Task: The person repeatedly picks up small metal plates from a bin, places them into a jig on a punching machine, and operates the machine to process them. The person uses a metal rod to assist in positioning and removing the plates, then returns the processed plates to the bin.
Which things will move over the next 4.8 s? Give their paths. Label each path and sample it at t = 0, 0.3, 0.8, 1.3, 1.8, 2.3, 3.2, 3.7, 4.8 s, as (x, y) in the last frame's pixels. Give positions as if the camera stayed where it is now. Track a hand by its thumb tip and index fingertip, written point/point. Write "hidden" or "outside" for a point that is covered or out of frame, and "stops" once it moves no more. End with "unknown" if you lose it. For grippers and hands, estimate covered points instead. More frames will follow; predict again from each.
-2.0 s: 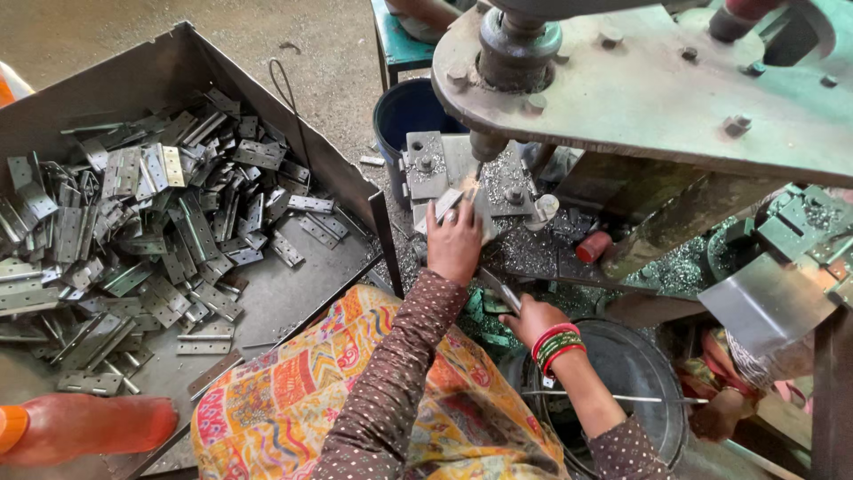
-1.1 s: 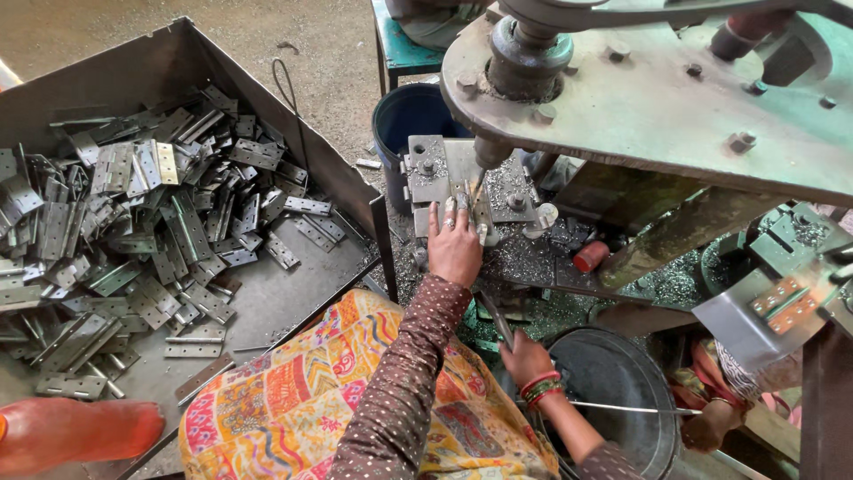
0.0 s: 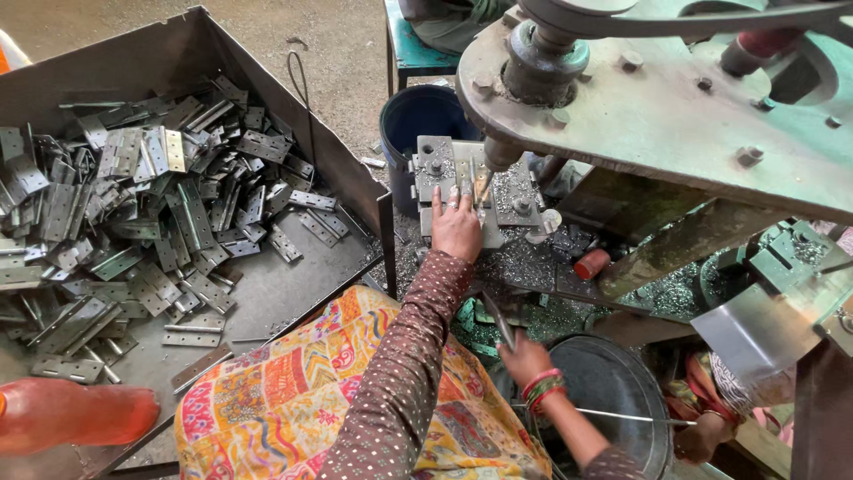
steel hinge plate: (472, 184) (472, 180) (476, 162) stops
steel hinge plate: (193, 332) (193, 332) (193, 332) (193, 332) (193, 332) (226, 314) (132, 336) (157, 353) (190, 316)
machine lever with steel handle: (500, 324) (505, 319) (514, 312) (530, 300) (532, 299) (529, 301) stops
left hand: (471, 217)/(469, 224) (470, 221)/(470, 220) (474, 219)/(479, 200) (207, 331)/(169, 320) (273, 297)/(255, 291) (311, 282)/(307, 270) (275, 275)/(264, 270) (274, 292)/(275, 276) (285, 290)/(280, 274)
right hand: (498, 339)/(517, 340) (501, 337)/(517, 334) (505, 336)/(524, 335) (525, 322)/(549, 324) (524, 320)/(550, 328) (521, 320)/(547, 329) (525, 320)/(550, 328) (523, 319)/(546, 327) (519, 322)/(542, 329)

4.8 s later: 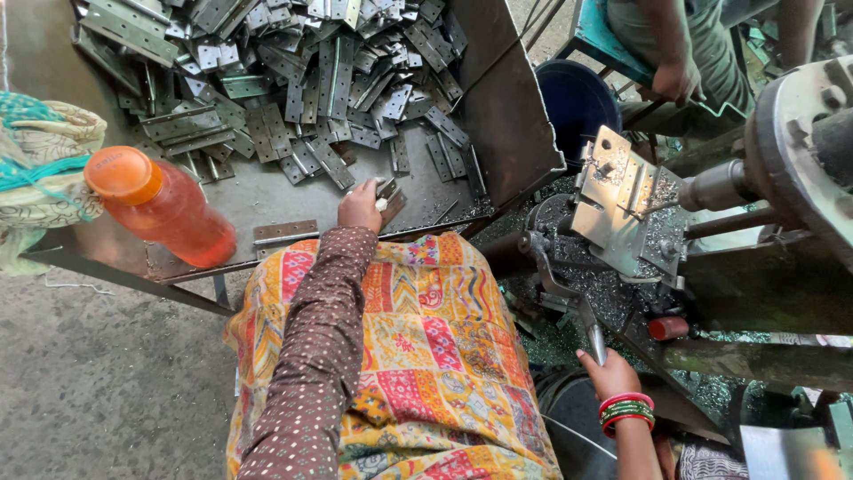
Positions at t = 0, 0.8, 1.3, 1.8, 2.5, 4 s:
steel hinge plate: (388, 201) (518, 207) (605, 246) (612, 230) (618, 219) (617, 271)
machine lever with steel handle: (593, 336) (573, 337) (591, 334) (559, 349) (562, 344) (599, 340)
left hand: (373, 199)/(377, 181) (527, 228)/(514, 184) (602, 280)/(609, 253) (616, 251)/(609, 239) (608, 248)/(601, 244) (612, 295)/(616, 279)
right hand: (580, 350)/(594, 368) (560, 354)/(575, 366) (575, 353)/(597, 363) (551, 360)/(562, 366) (548, 358)/(561, 364) (591, 344)/(605, 347)

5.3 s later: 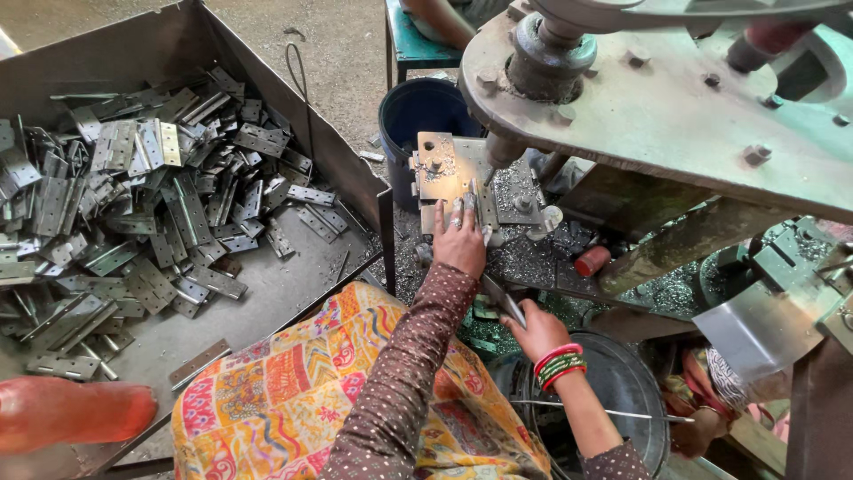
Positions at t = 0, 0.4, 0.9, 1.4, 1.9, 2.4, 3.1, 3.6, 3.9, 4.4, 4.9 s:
steel hinge plate: (476, 209) (474, 203) (472, 186) (469, 172) (468, 164) (473, 157) stops
rusty steel hinge plate: (200, 365) (200, 365) (200, 365) (200, 365) (200, 365) (200, 365) (266, 320) (262, 307) (262, 316) (348, 242) (448, 216)
machine lever with steel handle: (508, 304) (500, 317) (500, 318) (500, 316) (502, 323) (522, 300) (524, 295) (523, 297) (522, 296) (513, 303) (516, 302)
left hand: (473, 231)/(472, 220) (473, 230)/(471, 226) (471, 227)/(470, 231) (471, 218)/(465, 223) (474, 215)/(471, 215) (232, 321)/(222, 321) (256, 307)/(230, 291) (233, 292)/(217, 291) (253, 309)/(242, 300) (328, 240)/(294, 226) (466, 249)/(454, 222)
right hand: (505, 320)/(522, 317) (495, 335)/(511, 328) (493, 339)/(509, 337) (495, 336)/(512, 336) (497, 337)/(514, 334) (516, 317)/(541, 326) (516, 315)/(543, 324) (515, 315)/(541, 325) (514, 314)/(539, 319) (509, 323)/(530, 322) (507, 323)/(534, 323)

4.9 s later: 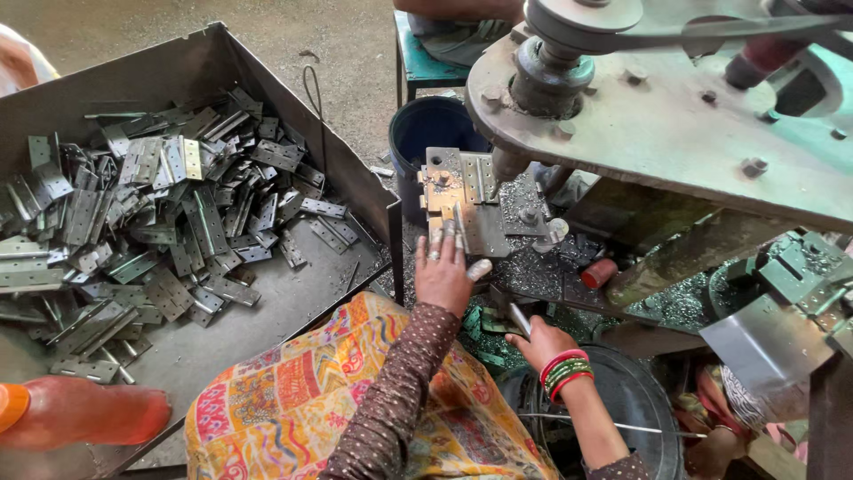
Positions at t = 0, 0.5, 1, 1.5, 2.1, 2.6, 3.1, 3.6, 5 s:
rusty steel hinge plate: (450, 229) (481, 234) (485, 223) (480, 212) (483, 204) (475, 188) (475, 179) (471, 192) (480, 219)
left hand: (468, 262)/(456, 235) (485, 267)/(482, 259) (496, 257)/(483, 229) (484, 232)/(480, 219) (488, 229)/(484, 231) (479, 231)/(478, 235) (478, 225)/(475, 229) (476, 242)/(472, 247) (480, 241)/(478, 229)

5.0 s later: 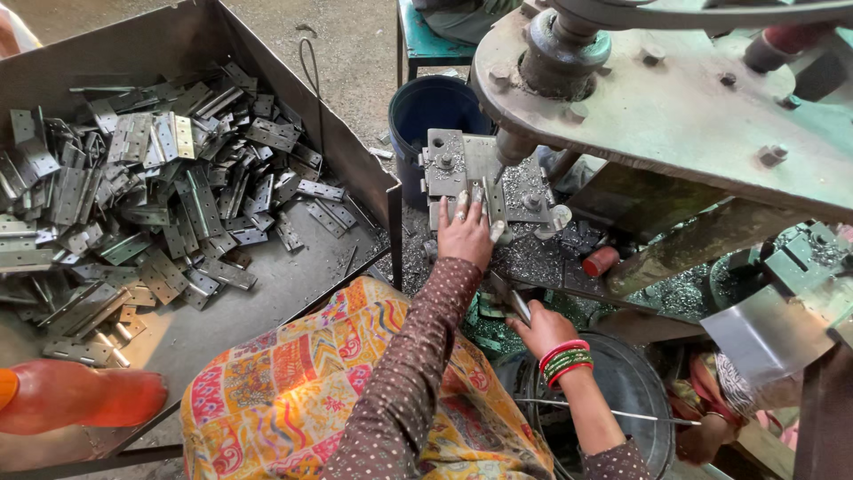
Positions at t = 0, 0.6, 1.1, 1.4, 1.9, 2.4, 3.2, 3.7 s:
rusty steel hinge plate: (485, 203) (483, 196) (486, 186) (483, 174) (482, 169) (477, 148) stops
machine lever with steel handle: (516, 304) (506, 322) (509, 325) (518, 299) (517, 301) (510, 315) (530, 281) (530, 281)
left hand: (485, 225)/(482, 212) (478, 231)/(477, 219) (484, 218)/(480, 216) (483, 213)/(480, 214) (479, 216)/(478, 219) (478, 233)/(472, 222) (234, 296)/(221, 301) (191, 276)/(180, 278)
right hand: (509, 320)/(533, 320) (500, 339)/(515, 339) (504, 340)/(521, 339) (512, 325)/(534, 323) (512, 325)/(536, 321) (504, 336)/(525, 333) outside/(236, 476) outside

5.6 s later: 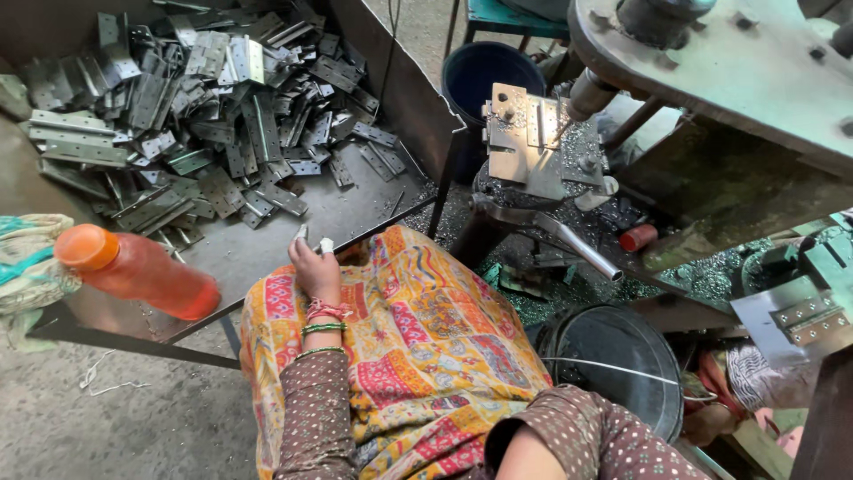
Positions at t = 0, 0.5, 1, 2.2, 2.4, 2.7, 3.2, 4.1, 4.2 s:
hooked metal rod with loop handle: (393, 40) (393, 40) (393, 40) (393, 40) (394, 51) (385, 23) outside (223, 46) (235, 56)
left hand: (325, 243)/(302, 236) (330, 237)/(305, 236) (338, 228)/(312, 227) (345, 230)/(327, 226) (346, 230)/(333, 225) (351, 227)/(337, 221) (356, 222)/(340, 216) (353, 213)/(341, 210) (357, 216)/(343, 210)

